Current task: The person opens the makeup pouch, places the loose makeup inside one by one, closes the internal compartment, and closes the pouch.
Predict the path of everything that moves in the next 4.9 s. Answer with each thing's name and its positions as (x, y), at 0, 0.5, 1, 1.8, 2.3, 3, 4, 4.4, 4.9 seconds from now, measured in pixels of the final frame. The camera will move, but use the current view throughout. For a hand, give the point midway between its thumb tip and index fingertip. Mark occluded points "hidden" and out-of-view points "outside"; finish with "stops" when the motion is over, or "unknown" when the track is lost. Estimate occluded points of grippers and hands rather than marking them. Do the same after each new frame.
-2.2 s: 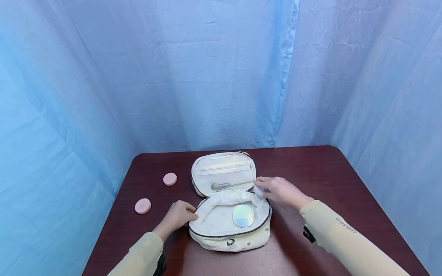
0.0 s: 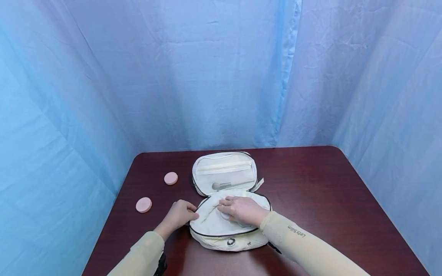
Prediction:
pink round compact: (144, 205) (144, 205) (144, 205) hidden hidden (144, 204) (145, 204) (151, 201) (173, 198)
left hand: (199, 214) (199, 214) (199, 213) (169, 196) (154, 200) (151, 202) (151, 202) (157, 199) (178, 196)
right hand: (225, 213) (225, 212) (229, 210) (263, 191) (266, 197) stops

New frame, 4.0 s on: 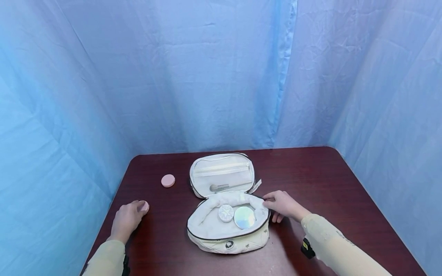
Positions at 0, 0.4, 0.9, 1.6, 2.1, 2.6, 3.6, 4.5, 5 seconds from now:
pink round compact: (142, 207) (149, 203) (171, 200) (200, 211) (209, 219) (211, 221) stops
left hand: (148, 205) (154, 202) (175, 199) (203, 211) (211, 223) (212, 226) (206, 215) (177, 189) (171, 183)

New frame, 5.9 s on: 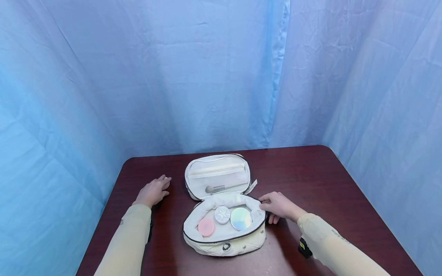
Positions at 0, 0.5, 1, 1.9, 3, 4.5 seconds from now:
pink round compact: (163, 185) (163, 187) (163, 189) hidden (228, 222) (225, 235)
left hand: (171, 186) (169, 185) (169, 186) (189, 193) (226, 224) (226, 235)

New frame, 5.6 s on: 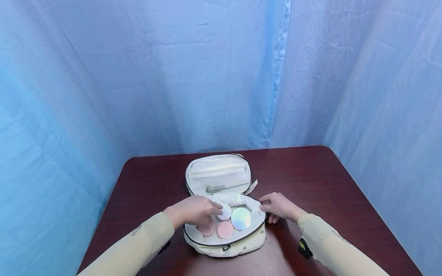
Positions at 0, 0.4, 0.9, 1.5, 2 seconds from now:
left hand: (216, 216) (204, 201) (193, 186) (188, 177) unknown
right hand: (260, 205) (260, 204) (260, 199) (258, 188) unknown

